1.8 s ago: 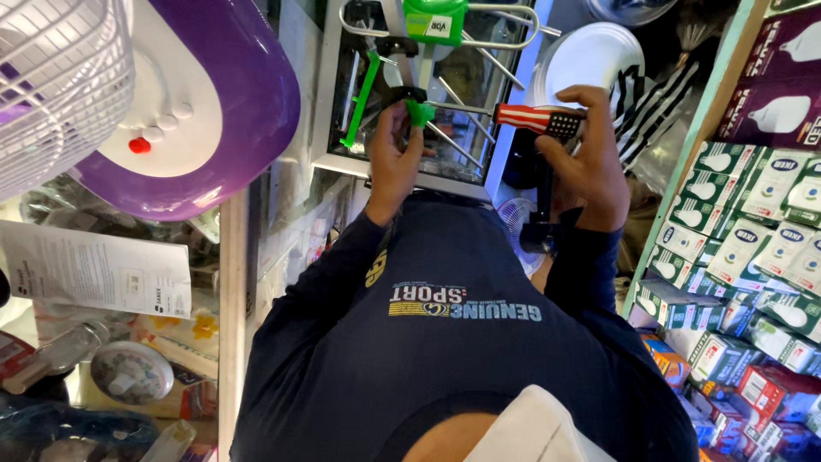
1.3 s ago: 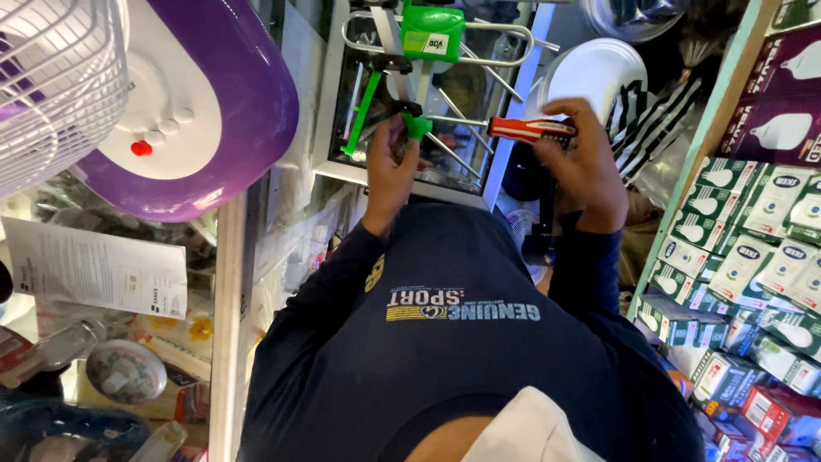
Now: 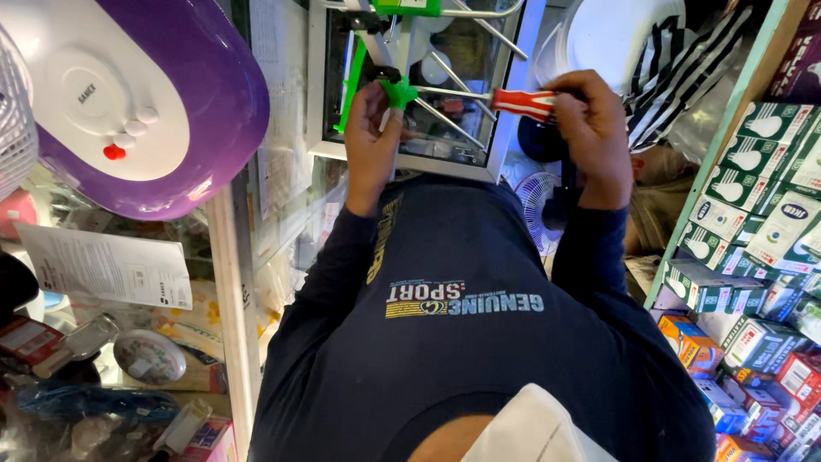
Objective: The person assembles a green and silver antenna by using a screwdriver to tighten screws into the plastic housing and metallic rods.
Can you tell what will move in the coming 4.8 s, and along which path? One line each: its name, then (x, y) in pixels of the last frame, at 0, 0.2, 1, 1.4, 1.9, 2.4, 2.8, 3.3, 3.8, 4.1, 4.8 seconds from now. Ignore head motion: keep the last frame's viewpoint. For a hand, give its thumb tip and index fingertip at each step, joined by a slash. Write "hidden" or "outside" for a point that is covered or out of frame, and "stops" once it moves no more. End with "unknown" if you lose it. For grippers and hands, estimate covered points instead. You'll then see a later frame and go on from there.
green and silver antenna: (408, 23) (407, 29) (406, 92) (404, 93) (405, 92) (403, 83) (401, 75) (410, 38) (412, 24) (410, 41) (419, 49)
screwdriver with American flag handle: (513, 101) (544, 74) hidden hidden hidden (470, 63) stops
left hand: (400, 110)/(383, 80) (400, 114)/(383, 82) (402, 118)/(383, 87) (401, 116)/(383, 86) (402, 117)/(385, 85) (400, 119)/(378, 85) (400, 118)/(379, 84) (400, 119)/(402, 110) (396, 120)/(399, 115) (391, 118)/(392, 111) (384, 108)/(385, 104)
right hand: (563, 96)/(554, 85) (570, 114)/(570, 82) unknown

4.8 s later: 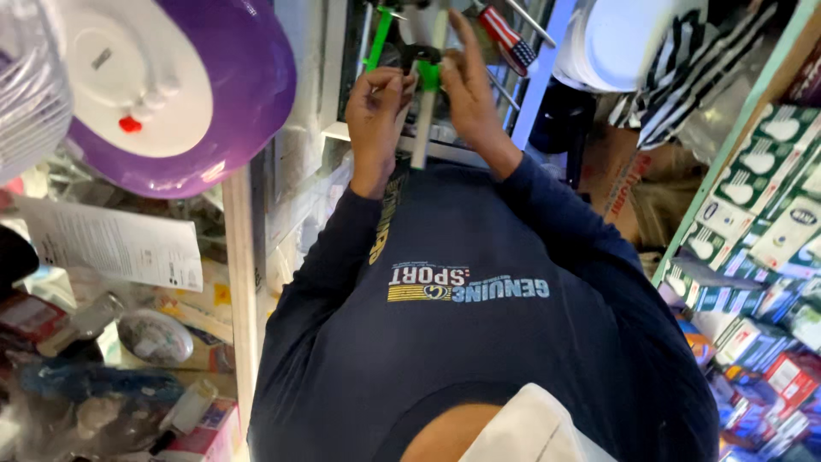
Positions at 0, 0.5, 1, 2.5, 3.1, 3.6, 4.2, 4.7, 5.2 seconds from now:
green and silver antenna: (434, 21) (428, 5) outside outside outside outside (425, 10) (418, 13) (424, 17)
screwdriver with American flag handle: (495, 28) (495, 28) (495, 28) (495, 28) (495, 28) (495, 28) (488, 34) (543, 97) (509, 118)
left hand: (396, 83)/(396, 78) (409, 67)/(408, 62) (414, 69)/(411, 70) (429, 89)/(423, 77) (420, 84)/(414, 76) (436, 109)/(411, 72) (419, 112)/(396, 78) stops
right hand: (444, 65)/(455, 15) (451, 68)/(434, 44) (450, 67)/(440, 42) (442, 71)/(436, 47) (442, 73)/(446, 65) (437, 72)/(441, 70) (495, 67)/(511, 33) (547, 116)/(553, 94) (518, 139)/(524, 111)

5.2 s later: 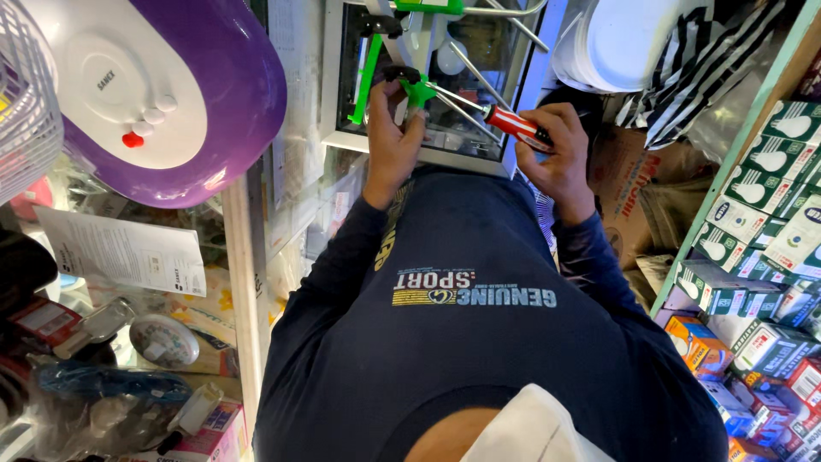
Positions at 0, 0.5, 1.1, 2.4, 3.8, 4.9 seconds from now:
screwdriver with American flag handle: (507, 122) (506, 119) (513, 102) (516, 98) (523, 98) (525, 100)
left hand: (419, 113)/(399, 80) (418, 114)/(398, 81) (417, 113)/(397, 80) (400, 93)/(403, 85) (403, 95)/(414, 74) (409, 97)/(421, 86)
right hand: (520, 142)/(526, 114) (520, 141)/(523, 108) (547, 123)/(560, 91) (545, 104)/(557, 83) (552, 118)/(562, 90) (558, 104)/(572, 80)

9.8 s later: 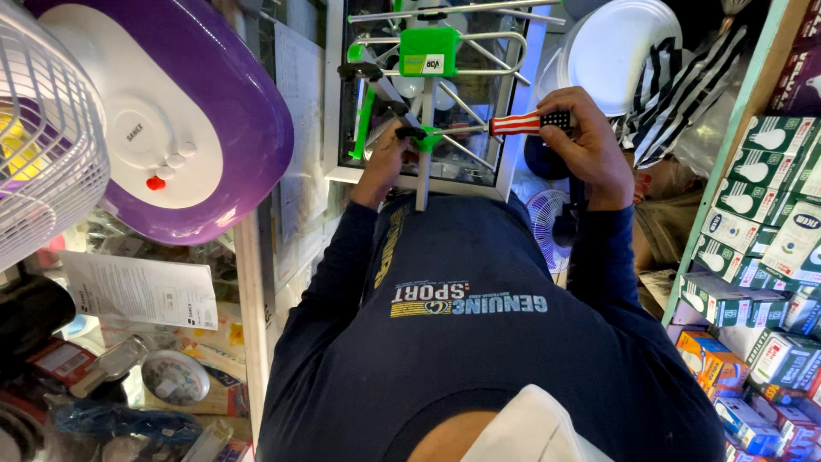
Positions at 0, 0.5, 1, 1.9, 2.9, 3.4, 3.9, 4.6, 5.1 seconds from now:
green and silver antenna: (428, 71) (427, 69) (430, 74) (432, 91) (432, 97) (430, 99) stops
left hand: (406, 134)/(417, 126) (409, 134)/(416, 132) (412, 134)/(412, 131) (414, 131)/(413, 129) (417, 128)/(415, 128) (417, 129)/(415, 128) (417, 137)/(415, 132) (429, 140)/(418, 135) (430, 138)/(417, 132)
right hand: (542, 131)/(544, 111) (544, 129)/(545, 111) (544, 130)/(544, 113) (541, 127)/(541, 115) (559, 122)/(552, 126) (559, 122)/(552, 127) (558, 121)/(551, 125) (550, 130)/(542, 131) (550, 128)/(537, 135)

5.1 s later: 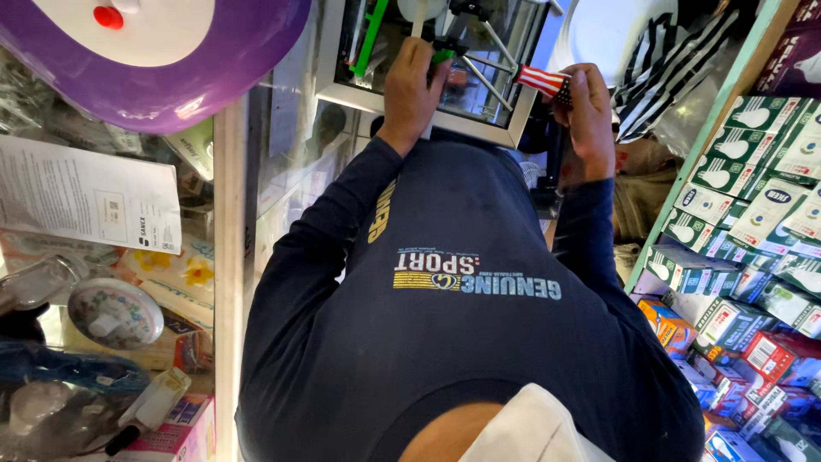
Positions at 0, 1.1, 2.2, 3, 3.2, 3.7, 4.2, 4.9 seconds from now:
green and silver antenna: (455, 18) (456, 16) (458, 8) outside outside outside outside outside
left hand: (447, 61)/(433, 51) (435, 44)/(432, 39) stops
right hand: (580, 69)/(563, 77) (571, 75)/(569, 69) (578, 65)/(571, 62) stops

